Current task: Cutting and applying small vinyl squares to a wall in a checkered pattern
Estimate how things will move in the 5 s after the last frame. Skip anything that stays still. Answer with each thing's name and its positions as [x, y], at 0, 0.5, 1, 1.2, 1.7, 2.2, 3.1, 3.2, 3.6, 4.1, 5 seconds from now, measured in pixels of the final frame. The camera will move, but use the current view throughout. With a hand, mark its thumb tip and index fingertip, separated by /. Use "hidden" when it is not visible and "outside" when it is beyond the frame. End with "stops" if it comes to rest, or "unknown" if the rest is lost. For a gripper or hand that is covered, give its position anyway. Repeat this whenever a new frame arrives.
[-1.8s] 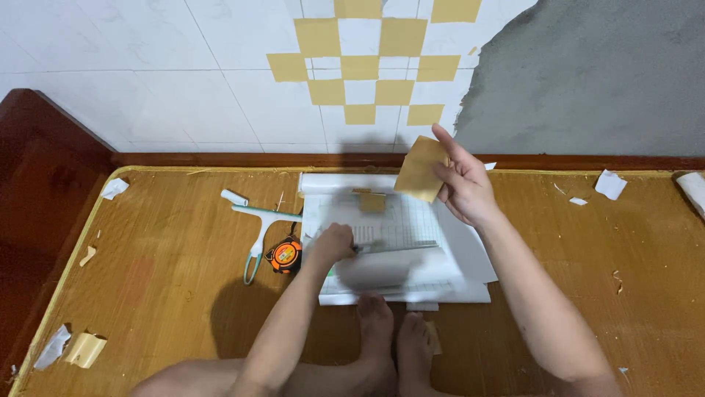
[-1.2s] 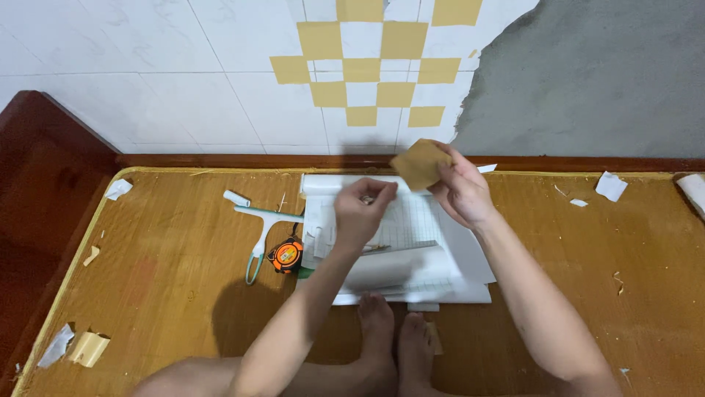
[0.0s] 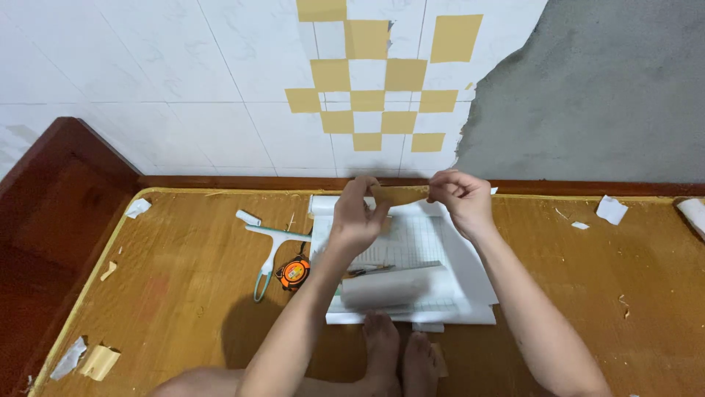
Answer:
large yellow vinyl square: [401, 195] [391, 177] [390, 151] [404, 99] outside outside outside outside outside [416, 1] [415, 13]
left hand: [387, 200]/[380, 190] [385, 185]/[375, 162] [370, 165]/[347, 136] [379, 121]/[368, 121] [403, 37]/[410, 8] [399, 18]/outside [408, 23]/outside [407, 19]/outside [405, 18]/outside [387, 39]/[409, 14] [360, 73]/[393, 49]
right hand: [431, 189]/[438, 179] [413, 192]/[414, 165] [420, 161]/[411, 122] [433, 117]/[431, 77] [447, 39]/[449, 1] [443, 25]/[449, 1] [443, 26]/[448, 1] [443, 26]/outside [441, 29]/[445, 3] [418, 68]/[418, 22] [428, 86]/[437, 44]

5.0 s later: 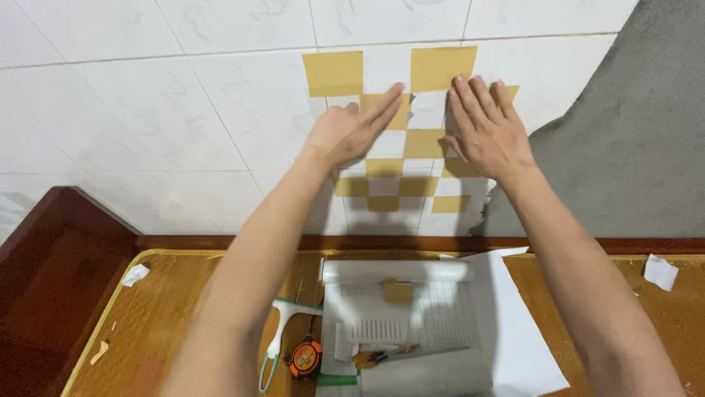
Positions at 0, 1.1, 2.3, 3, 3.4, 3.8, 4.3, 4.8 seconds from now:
small yellow vinyl square with printed backing: [398, 292] [398, 292] [398, 292] [398, 292] [398, 292] [394, 276] [395, 292] [417, 257]
narrow yellow vinyl strip: [388, 281] [388, 281] [388, 281] [388, 281] [388, 281] [388, 281] [374, 309] [360, 338]
left hand: [364, 123]/[401, 95] [377, 297]/[362, 278] [293, 244]/[297, 234] [244, 332]/[243, 330] [332, 330]/[330, 323] [356, 324]/[354, 320] [373, 294]/[370, 274] [367, 313]/[370, 311]
right hand: [443, 132]/[452, 88] [379, 222]/[359, 255] [455, 158]/[489, 109] [441, 273]/[446, 237] [394, 307]/[393, 280] [401, 289]/[405, 273] [403, 273]/[403, 270] [437, 246]/[439, 240]

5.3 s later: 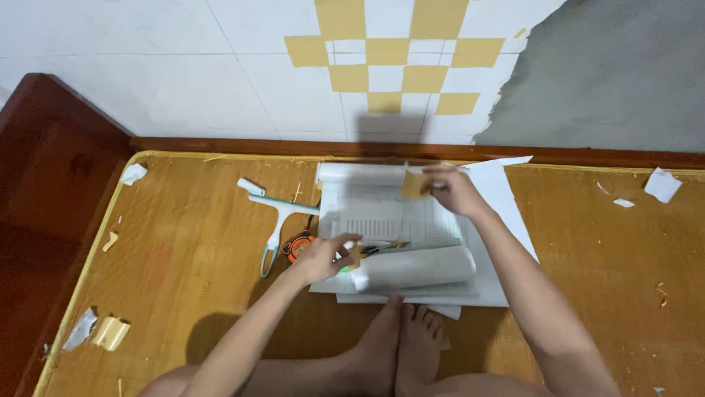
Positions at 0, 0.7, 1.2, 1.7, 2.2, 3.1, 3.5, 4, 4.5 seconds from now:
small yellow vinyl square with printed backing: [415, 183] [456, 308] stops
narrow yellow vinyl strip: [354, 256] [332, 109] [386, 91] [418, 86] [414, 101] [386, 114] [404, 137] [410, 137] [426, 124]
left hand: [351, 261]/[359, 238] [337, 143]/[347, 131] [375, 110]/[397, 113] [399, 111]/[429, 125] [415, 112]/[402, 99] [396, 115]/[366, 99] [377, 129]/[390, 111] [408, 166]/[412, 98] [392, 118]/[374, 74]
right hand: [429, 193]/[422, 187] [358, 131]/[341, 111] [381, 73]/[376, 37] [416, 73]/[426, 30] [419, 86]/[421, 68] [399, 137]/[398, 88] [415, 137]/[413, 99] [421, 147]/[418, 111] [451, 114]/[451, 86]

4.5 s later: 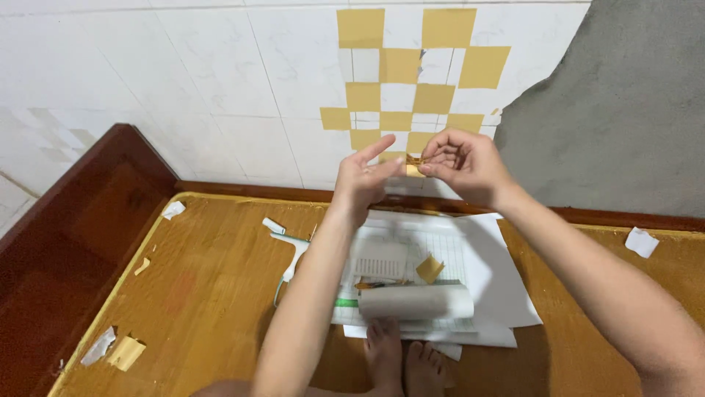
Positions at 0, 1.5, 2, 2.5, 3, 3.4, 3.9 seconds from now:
left hand: [390, 163]/[378, 133] [427, 177]/[422, 164] [412, 170]/[408, 165] [414, 167]/[409, 153] [409, 169]/[406, 158] [425, 193]/[422, 164] [399, 142]/[408, 142]
right hand: [434, 163]/[433, 143] [426, 167]/[428, 157] [418, 167]/[415, 164] [414, 167]/[417, 157] [414, 173]/[427, 151] [423, 186]/[426, 182] [408, 213]/[420, 213]

